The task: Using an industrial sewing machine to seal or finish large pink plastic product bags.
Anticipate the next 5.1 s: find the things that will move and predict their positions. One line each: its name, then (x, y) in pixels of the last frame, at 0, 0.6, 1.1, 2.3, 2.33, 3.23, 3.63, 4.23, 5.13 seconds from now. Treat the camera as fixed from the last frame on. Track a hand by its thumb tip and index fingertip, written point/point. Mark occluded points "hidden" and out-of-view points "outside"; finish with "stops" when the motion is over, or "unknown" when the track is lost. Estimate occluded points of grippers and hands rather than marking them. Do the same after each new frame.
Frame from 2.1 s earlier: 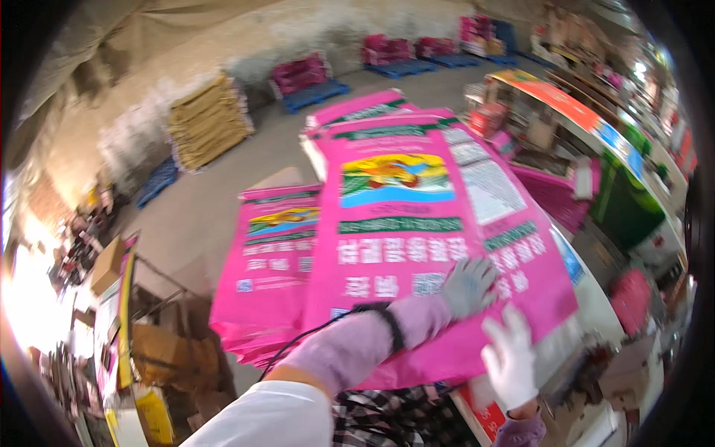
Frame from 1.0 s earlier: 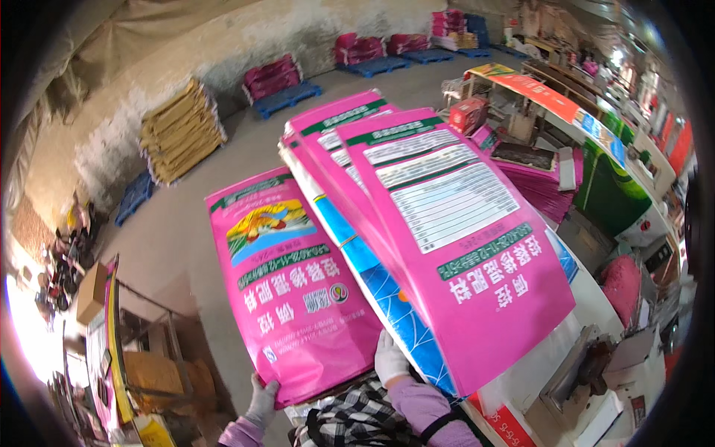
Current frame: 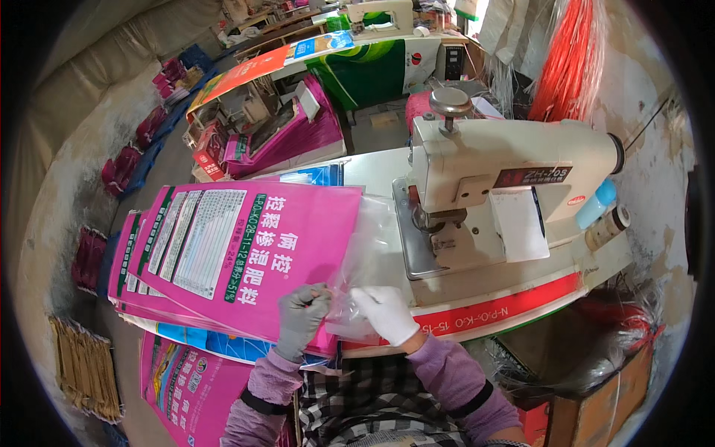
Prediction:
pink printed plastic bag: (246, 255) (259, 253) (254, 255) (235, 288) (255, 268) (339, 222) (324, 241) (340, 252) (331, 228)
left hand: (324, 295)/(327, 298) (324, 322)/(315, 302) (293, 342)/(290, 339) (205, 206)/(209, 200) (245, 175)/(248, 172) (393, 288)/(404, 276) (383, 342)/(369, 355) (360, 374)/(363, 367) (383, 365)/(378, 354)
right hand: (354, 298)/(361, 308) (333, 318)/(337, 314) (311, 355)/(318, 351) (305, 339)/(297, 329) (315, 321)/(311, 311) (428, 314)/(427, 298) (398, 323)/(389, 312) (405, 344)/(417, 314) (419, 282)/(433, 252)

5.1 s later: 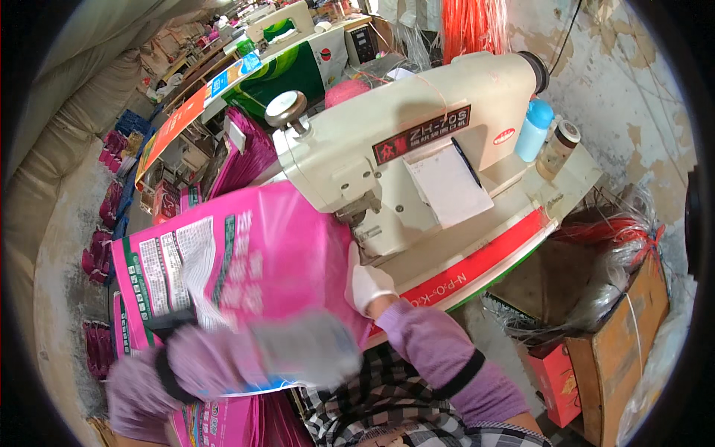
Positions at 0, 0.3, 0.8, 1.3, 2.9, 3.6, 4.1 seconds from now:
pink printed plastic bag: (246, 263) (260, 239) (240, 284) (221, 310) outside (211, 445) (211, 445)
pink printed plastic bag: (163, 311) (163, 311) (163, 311) (163, 311) (163, 311) (174, 317) (171, 333)
left hand: (331, 373)/(326, 363) (316, 337)/(320, 324) (179, 354)/(170, 319) (173, 400)/(165, 386) outside (317, 317)/(303, 307) (283, 305)/(281, 295)
right hand: (356, 279)/(361, 245) (357, 301)/(358, 263) (364, 327)/(352, 298) (365, 324)/(369, 313) (279, 401)/(280, 395) (327, 414)/(324, 411) (324, 301)/(311, 296)

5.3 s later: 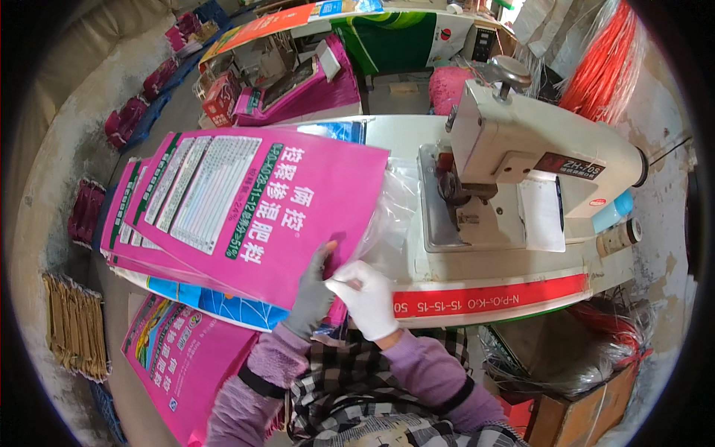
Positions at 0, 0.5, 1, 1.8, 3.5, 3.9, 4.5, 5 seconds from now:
pink printed plastic bag: (263, 212) (255, 210) (251, 238) (235, 235) (333, 208) (356, 208) (368, 192) (381, 183)
left hand: (346, 271)/(338, 245) (328, 273)/(328, 280) (245, 354)/(235, 359) (246, 359)/(236, 343) (398, 335)/(390, 338) (440, 304)/(442, 297) (379, 313)/(381, 306) (421, 330)/(405, 309)
right hand: (329, 286)/(336, 278) (325, 307)/(318, 296) (365, 220)/(377, 202) (352, 251)/(332, 229) (388, 294)/(379, 281) (426, 296)/(428, 267) (418, 313)/(439, 271) (429, 255)/(445, 224)

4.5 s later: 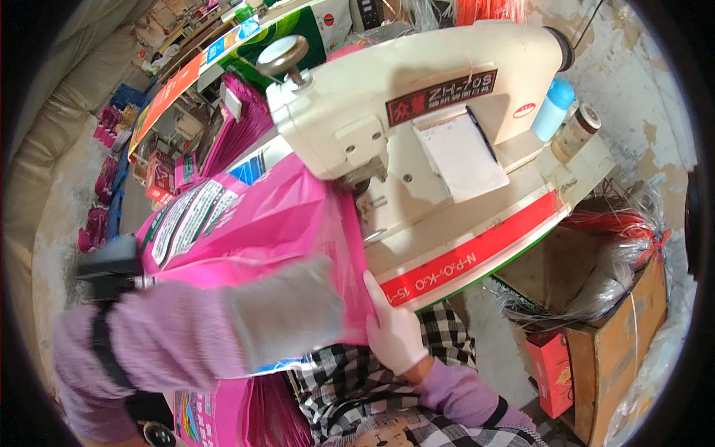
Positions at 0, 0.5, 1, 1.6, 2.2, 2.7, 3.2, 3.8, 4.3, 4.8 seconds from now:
pink printed plastic bag: (263, 229) (270, 216) (270, 259) (248, 252) (187, 239) (155, 337) outside (184, 414) stops
pink printed plastic bag: (153, 330) (153, 330) (153, 330) (153, 330) (153, 330) (153, 330) (153, 330) (153, 330) (161, 302) (152, 306)
left hand: (301, 340)/(300, 333) (352, 342)/(333, 325) (389, 382)/(404, 367) (117, 316)/(109, 295) (192, 302)/(185, 286) (245, 388)/(234, 392) outside outside (300, 304)/(298, 300) (297, 314)/(303, 305)
right hand: (368, 315)/(371, 268) (365, 251)/(371, 213) (353, 240)/(354, 216) (347, 323)/(348, 304) (293, 262)/(294, 262) (258, 266)/(244, 242) (220, 370)/(215, 370) (293, 400)/(278, 393) (336, 277)/(342, 279) (293, 293)/(299, 303)

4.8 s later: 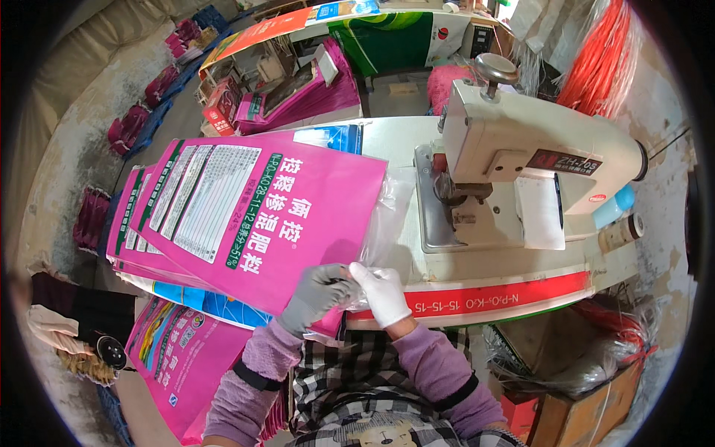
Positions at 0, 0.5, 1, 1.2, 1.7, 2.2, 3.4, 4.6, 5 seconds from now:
pink printed plastic bag: (263, 218) (271, 218) (260, 215) (245, 229) (235, 233) (189, 267) (391, 163) (289, 200) (378, 228)
left hand: (348, 288)/(358, 282) (345, 282)/(336, 260) (315, 281)/(318, 286) (260, 330)/(253, 334) (255, 345)/(247, 341) (165, 273)/(164, 262) (399, 250)/(390, 239) (442, 221)/(435, 214) (402, 311)/(409, 305)
right hand: (353, 266)/(352, 278) (336, 293)/(340, 288) (340, 288)/(326, 288) (301, 279)/(301, 278) (373, 233)/(372, 222) (277, 329)/(259, 309) (444, 264)/(442, 245) (278, 324)/(280, 294) (409, 292)/(414, 267)

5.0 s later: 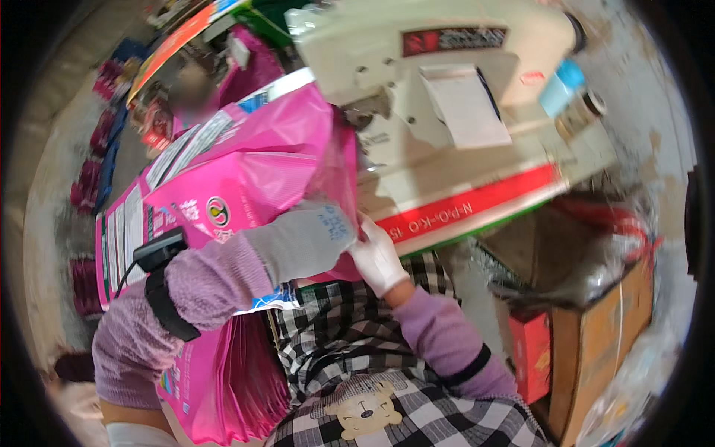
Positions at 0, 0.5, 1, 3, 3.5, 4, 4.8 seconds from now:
pink printed plastic bag: (251, 179) (263, 183) (270, 122) (192, 210) (98, 255) (174, 242) (163, 272)
left hand: (338, 257)/(344, 249) (312, 295)/(305, 290) (329, 235)/(313, 204) (171, 291)/(164, 271) (94, 317)/(76, 303) (135, 326)/(125, 317) (191, 203)/(179, 194)
right hand: (348, 236)/(346, 209) (354, 254)/(366, 213) (357, 180)/(362, 144) (330, 222)/(321, 201) unknown

